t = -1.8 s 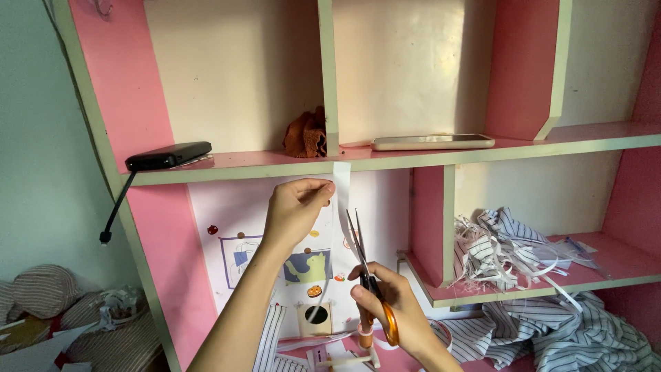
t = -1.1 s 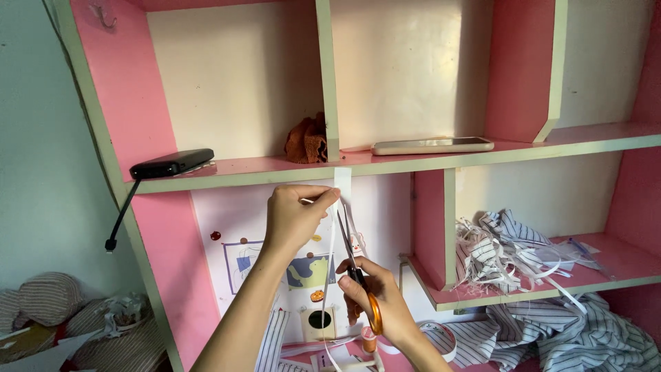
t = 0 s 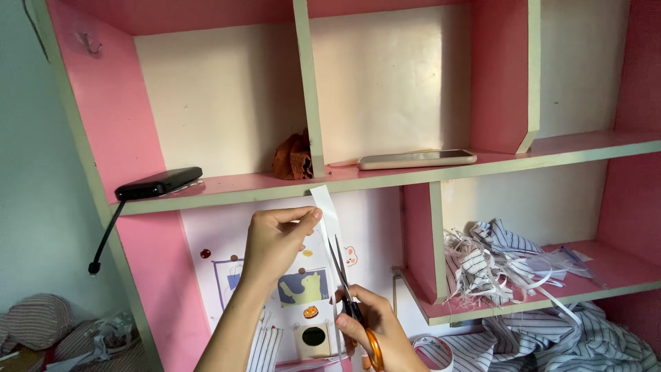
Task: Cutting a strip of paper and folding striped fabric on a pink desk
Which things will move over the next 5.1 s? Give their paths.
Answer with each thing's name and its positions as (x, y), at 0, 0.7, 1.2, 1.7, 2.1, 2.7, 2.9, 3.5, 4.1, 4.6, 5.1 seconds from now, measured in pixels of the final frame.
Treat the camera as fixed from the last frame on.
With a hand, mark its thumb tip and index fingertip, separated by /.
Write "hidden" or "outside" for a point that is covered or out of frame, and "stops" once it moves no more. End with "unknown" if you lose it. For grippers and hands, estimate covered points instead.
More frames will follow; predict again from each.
orange-handled scissors: (351, 307) (368, 304) (382, 301) (375, 290) (372, 288) (377, 291) (378, 291) (375, 293) (379, 304) (379, 298) (374, 292)
wide white tape strip: (334, 263) (326, 273) (348, 276) (365, 296) (364, 243) (372, 246) (374, 246) (370, 251) (371, 255) stops
narrow white tape strip: (333, 310) (324, 322) (346, 327) (354, 323) (363, 333) (346, 327) (342, 331) (337, 337) (352, 330) (358, 343) (330, 345)
left hand: (317, 213)/(321, 211) (310, 218)/(305, 205) (335, 225)/(330, 208) (352, 235)/(357, 236) (353, 237)/(360, 252) (355, 238)/(365, 256) (356, 240)/(364, 256) (351, 241)/(356, 250) (355, 233)/(353, 244) (358, 243)/(362, 255) (355, 243)/(359, 254)
right hand: (334, 318)/(332, 307) outside (368, 315)/(364, 323) (349, 294)/(353, 297) (347, 296)/(352, 291) (351, 296)/(355, 287) (351, 297)/(355, 284) (349, 303)/(354, 289) (362, 314)/(356, 309) (355, 305)/(355, 295) (347, 304)/(351, 301)

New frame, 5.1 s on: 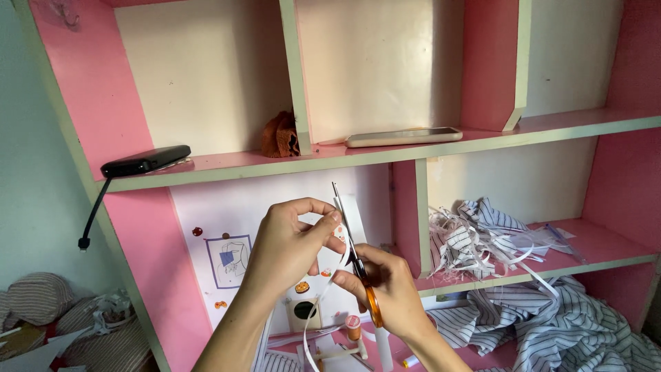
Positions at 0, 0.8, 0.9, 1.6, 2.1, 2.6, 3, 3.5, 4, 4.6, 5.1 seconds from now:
orange-handled scissors: (357, 263) (361, 254) (361, 251) (348, 243) (346, 238) (354, 249) (381, 274) outside stops
wide white tape strip: (358, 232) (358, 225) (360, 220) (338, 222) (329, 215) (331, 204) (328, 222) (333, 235) (325, 225) (319, 197) (316, 224)
narrow white tape strip: (313, 310) (297, 308) (269, 298) (183, 168) (244, 201) (235, 132) (235, 118) (260, 346) (265, 201) (231, 266) (237, 267)
left hand: (338, 216)/(342, 226) (323, 215)/(319, 220) (302, 209)/(298, 200) (318, 182)/(212, 110) (315, 189)/(319, 109) (295, 125)/(329, 44) (305, 124)/(296, 11) (309, 172)/(299, 158) (261, 221)/(267, 206) (224, 285)/(256, 264) (231, 290)/(261, 269)
right hand: (331, 274)/(336, 272) (334, 265)/(347, 248) (334, 261)/(348, 247) (323, 256)/(344, 238) (323, 257)/(345, 230) (331, 283)/(354, 245) (367, 310)/(382, 277) outside/(455, 362) (336, 326)/(343, 320) (342, 281)/(349, 287) (362, 319)/(339, 308)

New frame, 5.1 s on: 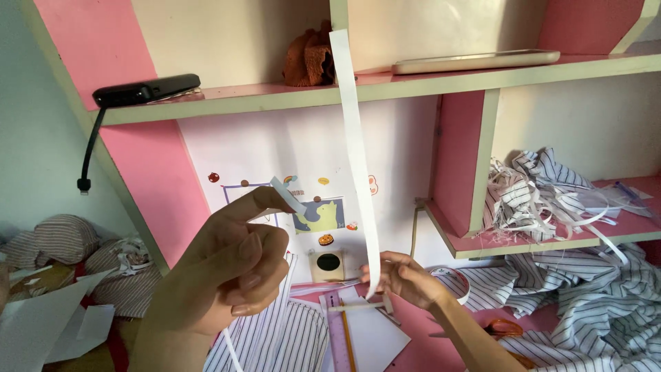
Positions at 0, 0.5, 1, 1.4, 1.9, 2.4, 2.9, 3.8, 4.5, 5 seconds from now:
wide white tape strip: (358, 165) (357, 152) (355, 134) stops
narrow white tape strip: (264, 213) (270, 330) (256, 319) (290, 334) (488, 253) outside outside outside outside outside
left hand: (259, 243)/(295, 217) (286, 246)/(322, 220) (300, 241)/(325, 218) (345, 241)/(371, 227) (450, 242)/(516, 243) (614, 316)/outside (588, 319)/(570, 319) outside outside outside
right hand: (396, 274)/(370, 262) (374, 238)/(381, 234) (371, 217)/(383, 222) (379, 233)/(376, 241) (464, 287)/(453, 263) outside outside outside outside outside

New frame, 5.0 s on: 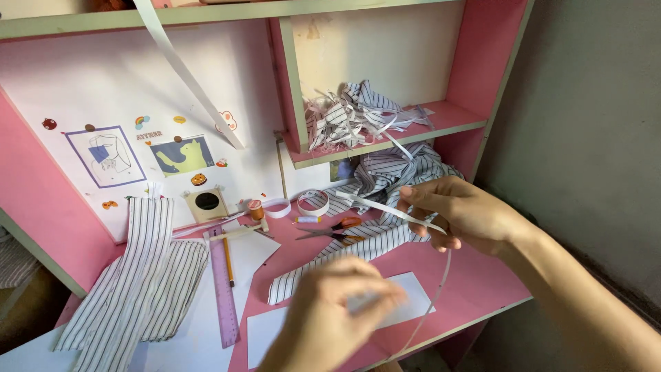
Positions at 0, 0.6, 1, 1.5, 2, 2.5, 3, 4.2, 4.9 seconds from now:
narrow white tape strip: (439, 229) (413, 228) (392, 287) (384, 306) (360, 315) (361, 320) (360, 327) (354, 314) (359, 322)
left hand: (401, 297)/(398, 284) (320, 239)/(322, 238) (302, 288)/(302, 293) (293, 321)/(295, 330) (262, 348)/(262, 361) (267, 355)/(264, 358) (266, 355)/(261, 359) (239, 344)/(242, 349) (260, 354)/(253, 356)
right hand: (401, 191)/(405, 220) (403, 233)/(389, 223) (413, 286)/(418, 294) (428, 296)/(453, 301) (427, 296)/(436, 305) (419, 301)/(434, 311) (427, 308)/(434, 318) (435, 298)/(436, 295) (436, 303)/(436, 301)

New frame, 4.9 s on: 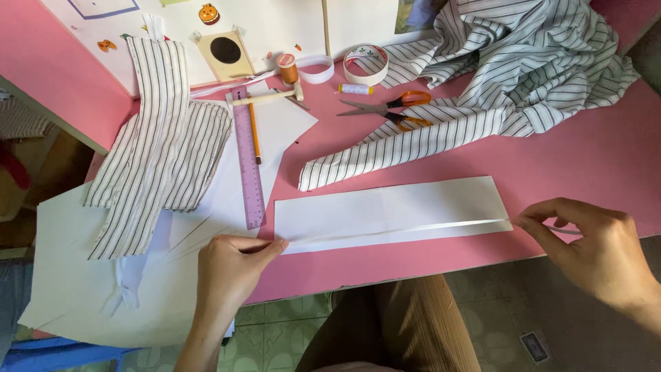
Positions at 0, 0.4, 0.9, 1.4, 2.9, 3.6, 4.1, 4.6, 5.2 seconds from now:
narrow white tape strip: (408, 229) (403, 235) (401, 241) (399, 242) (408, 238) (403, 233) (407, 234) (420, 219) (425, 211)
left hand: (285, 244)/(278, 244) (284, 248)/(278, 268) (282, 253)/(281, 260) (280, 255)/(281, 261) (322, 306)/(307, 259) (335, 301)/(317, 258) (337, 278)/(320, 258) (328, 267)/(347, 245) (340, 268)/(393, 231)
right hand: (522, 223)/(523, 219) (515, 228)/(511, 227) (510, 233)/(508, 234) (507, 233)/(507, 234) (514, 218)/(515, 211) (494, 199)/(501, 209) (514, 214)/(526, 222) (510, 180)/(524, 187) (507, 160)/(518, 166)

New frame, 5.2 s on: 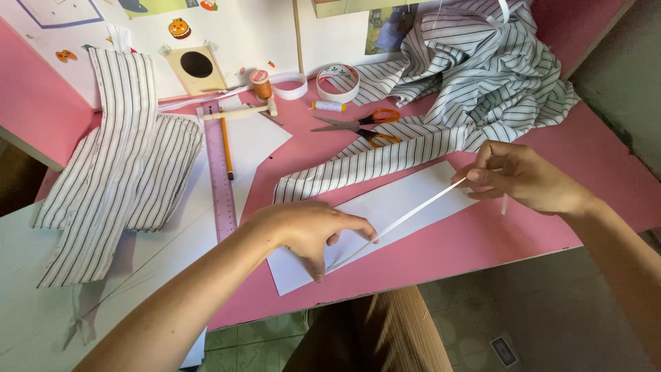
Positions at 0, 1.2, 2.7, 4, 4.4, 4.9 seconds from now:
narrow white tape strip: (398, 223) (403, 223) (401, 220) (425, 213) (403, 234) (370, 290)
white paper rectangle: (372, 220) (379, 219) (380, 221) (386, 216) (368, 224) (368, 220)
left hand: (316, 283)/(367, 243) (350, 263)/(356, 255) (360, 260)/(356, 255) (365, 278)/(374, 246) (333, 296)/(371, 248) (334, 301)/(365, 256)
right hand: (471, 174)/(481, 179) (460, 182)/(478, 183) (462, 176)/(473, 177) (506, 163)/(501, 169) (484, 196)/(458, 200) (399, 354)/(407, 351)

